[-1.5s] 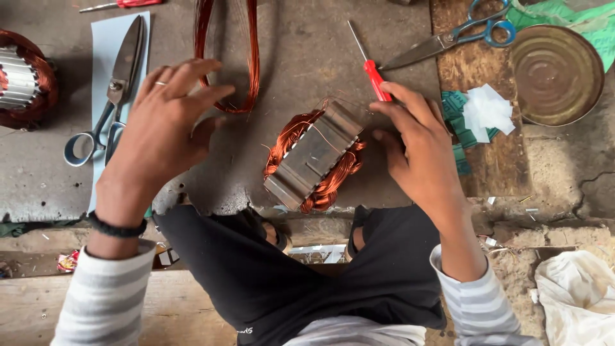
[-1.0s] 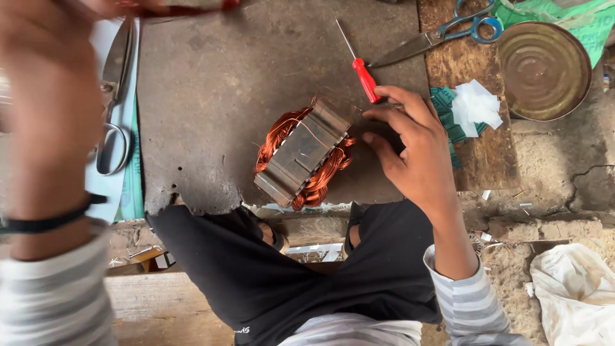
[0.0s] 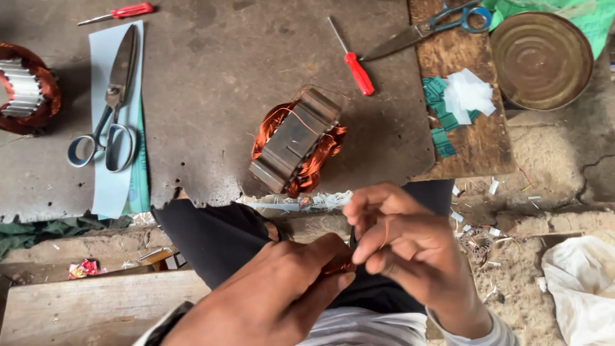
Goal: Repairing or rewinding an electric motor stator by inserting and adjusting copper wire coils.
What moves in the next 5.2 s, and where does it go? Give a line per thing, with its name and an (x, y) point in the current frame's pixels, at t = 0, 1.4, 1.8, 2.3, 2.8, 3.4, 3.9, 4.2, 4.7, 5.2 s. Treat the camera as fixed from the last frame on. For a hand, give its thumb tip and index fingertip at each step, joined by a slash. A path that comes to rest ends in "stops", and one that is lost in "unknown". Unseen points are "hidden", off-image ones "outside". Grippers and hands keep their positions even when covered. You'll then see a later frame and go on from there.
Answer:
copper wire coil loop: (346, 264) (354, 259) (317, 274) (380, 250) (459, 247) (475, 240) (443, 196) (395, 172) (365, 159) (374, 155)
steel motor stator with copper windings: (297, 142) (297, 142) (297, 142) (297, 142) (297, 142) (297, 142) (297, 135) (295, 149) (284, 163) (279, 166)
left hand: (350, 287)/(349, 270) (277, 236)/(289, 252) (186, 228)/(208, 229) (308, 259)/(317, 266) (259, 213)/(249, 194) (322, 155)/(331, 124) (294, 174)/(216, 80) (298, 189)/(228, 122) (236, 180)/(249, 170) (250, 167)/(257, 148)
right hand: (367, 266)/(356, 249) (410, 264)/(405, 262) (436, 333)/(422, 317) (403, 257)/(414, 236) (443, 249)/(461, 222) (457, 246)/(476, 212) (413, 205)/(441, 167) (378, 197)/(402, 141) (340, 176)/(367, 130) (365, 169)/(351, 156)

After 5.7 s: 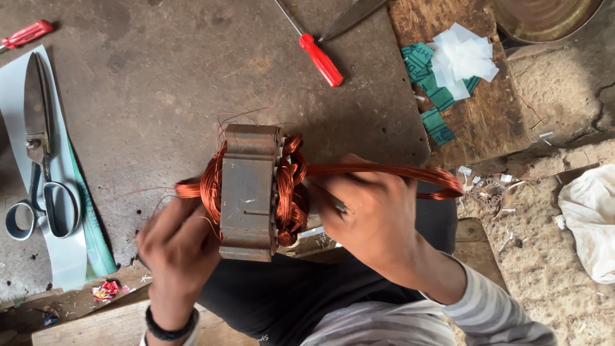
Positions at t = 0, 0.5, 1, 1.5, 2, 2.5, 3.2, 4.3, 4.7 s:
copper wire coil loop: (327, 173) (319, 171) (317, 167) (323, 178) (333, 185) (329, 185) (319, 184) (323, 159) (328, 163)
steel motor stator with copper windings: (249, 192) (248, 192) (244, 192) (244, 190) (247, 184) (244, 185) (257, 174) (263, 179) (264, 192)
small white insulation paper piece: hidden hidden hidden hidden hidden (469, 146) (521, 221) hidden hidden
left hand: (199, 213)/(209, 207) (214, 204)/(218, 199) (208, 206)/(207, 204) (211, 213)/(215, 208) (227, 249)/(213, 236) (257, 236)/(230, 215) (271, 237)/(233, 213) (260, 237)/(228, 218) (246, 243)/(227, 213)
right hand: (313, 187)/(312, 182) (311, 186)/(311, 182) (305, 184)/(307, 182) (322, 207)/(319, 202) (474, 121)/(486, 91) (469, 156)/(483, 149) (525, 209)/(518, 208) (317, 186)/(307, 178) (313, 205)/(307, 189)

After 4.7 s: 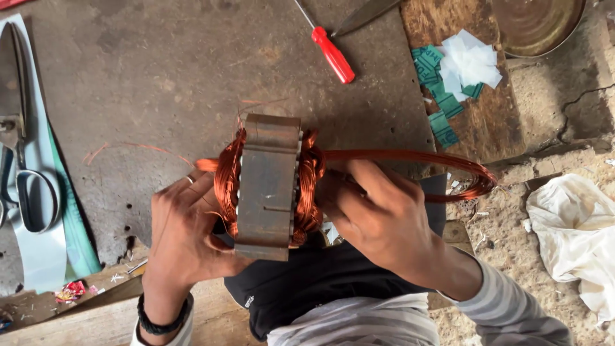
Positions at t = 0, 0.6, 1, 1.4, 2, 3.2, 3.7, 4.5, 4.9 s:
copper wire coil loop: (344, 161) (341, 156) (341, 155) (337, 154) (334, 165) (327, 173) (328, 163) (322, 160) (322, 173)
steel motor stator with copper windings: (268, 186) (268, 187) (266, 187) (257, 184) (252, 186) (252, 188) (252, 184) (258, 184) (262, 185)
left hand: (252, 238)/(235, 207) (247, 243)/(236, 206) (249, 238)/(231, 210) (253, 241)/(239, 204) (255, 239)/(238, 201) (254, 239)/(240, 198) (256, 235)/(238, 200) (259, 237)/(243, 189) (263, 238)/(248, 187)
right hand: (328, 202)/(325, 187) (333, 194)/(324, 184) (330, 199)/(326, 188) (343, 185)/(327, 171) (334, 189)/(324, 182) (336, 197)/(330, 194) (335, 195)/(330, 185) (327, 187)/(322, 181) (334, 192)/(316, 184)

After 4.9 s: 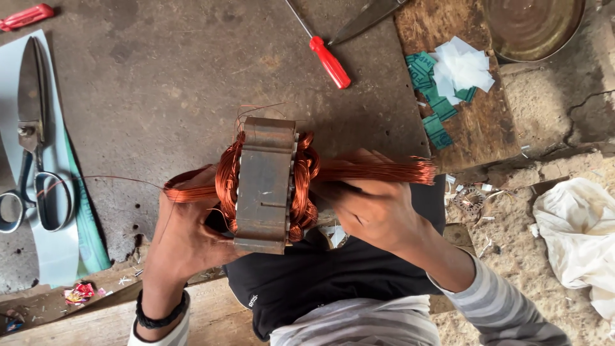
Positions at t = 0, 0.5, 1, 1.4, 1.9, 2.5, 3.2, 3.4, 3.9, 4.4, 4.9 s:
copper wire coil loop: (322, 172) (313, 165) (324, 174) (322, 207) (314, 209) (313, 209) (319, 222) (326, 227) (321, 215) (331, 222) (325, 224)
steel motor stator with copper windings: (265, 185) (248, 176) (260, 185) (265, 192) (269, 176) (267, 174) (268, 186) (267, 185) (263, 185) (274, 161) (267, 163)
left hand: (266, 235)/(251, 185) (268, 241)/(249, 182) (278, 248)/(162, 172) (254, 181)/(183, 114) (171, 157)/(190, 136) (219, 195)/(233, 182) (232, 206)/(259, 174) (230, 207)/(258, 172) (252, 235)/(264, 203) (248, 215)/(262, 170) (275, 152)/(234, 140)
right hand: (334, 190)/(316, 183) (330, 201)/(308, 188) (355, 164)/(343, 109) (341, 181)/(332, 140) (340, 192)/(341, 190) (333, 202)/(322, 193) (322, 203)/(315, 197) (319, 198)/(320, 193) (335, 209)/(327, 203) (460, 126)/(463, 95) (439, 175)/(466, 139)

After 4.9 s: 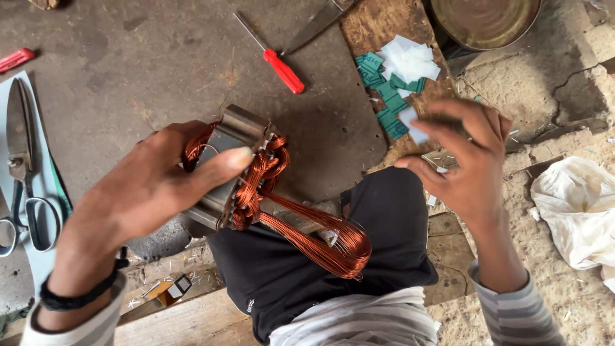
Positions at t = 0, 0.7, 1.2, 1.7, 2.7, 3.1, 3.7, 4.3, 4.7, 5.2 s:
copper wire coil loop: (293, 221) (291, 221) (281, 221) (262, 227) (261, 230) (262, 230) (267, 233) (263, 229) (263, 228) (278, 208)
steel motor stator with copper windings: (229, 168) (216, 190) (210, 197) (202, 202) (204, 200) (205, 200) (204, 202) (198, 204) (211, 201) (217, 173)
small white insulation paper piece: (413, 124) (426, 151) (358, 195) (248, 195) hidden hidden (256, 198) (232, 205) hidden hidden
left hand: (231, 157)/(203, 151) (229, 209)/(194, 154) (227, 229)/(195, 165) (224, 234)/(204, 177) (225, 236)/(207, 176) (229, 234)/(206, 173) (223, 236)/(207, 174) (216, 240)/(200, 174) (224, 238)/(217, 196) (237, 152)/(163, 109)
right hand: (399, 164)/(417, 125) (427, 151)/(430, 140) (372, 185)/(371, 175) (274, 205)/(267, 198) (263, 211)/(263, 193) (260, 212)/(263, 194) (272, 203)/(266, 195) (277, 195)/(271, 191) (256, 190)/(265, 145) (295, 198)/(302, 149)

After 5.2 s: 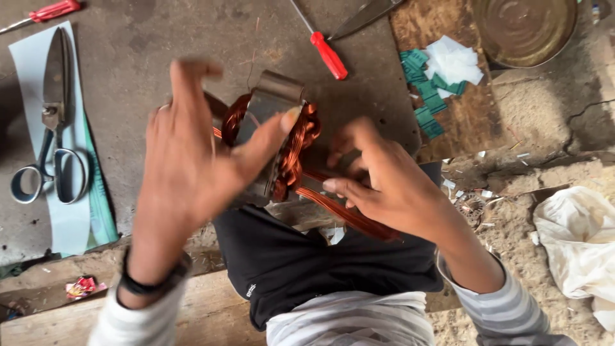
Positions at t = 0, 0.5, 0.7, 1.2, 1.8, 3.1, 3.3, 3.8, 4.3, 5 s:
copper wire coil loop: (312, 187) (312, 160) (306, 150) (310, 185) (325, 180) (330, 179) (331, 180) (334, 182) (331, 185) (329, 185)
steel motor stator with copper windings: (266, 141) (269, 121) (236, 122) (236, 135) (244, 165) (247, 175) (247, 175) (247, 175) (240, 173) (244, 180)
left hand: (289, 124)/(221, 71) (303, 167)/(218, 30) (269, 129)/(186, 46) (250, 135)/(185, 63) (266, 199)/(179, 122) (210, 198)/(156, 146) (277, 254)/(226, 243) (282, 206)/(204, 257) (280, 180)/(205, 230) (253, 200)/(268, 178)
right hand: (326, 182)/(341, 136) (346, 196)/(336, 153) (391, 183)/(366, 141) (427, 215)/(425, 226) (453, 205)/(441, 217) (465, 198)/(466, 223) (468, 203)/(468, 235) (467, 217)/(457, 241) (457, 217)/(462, 246) (450, 217)/(448, 232)

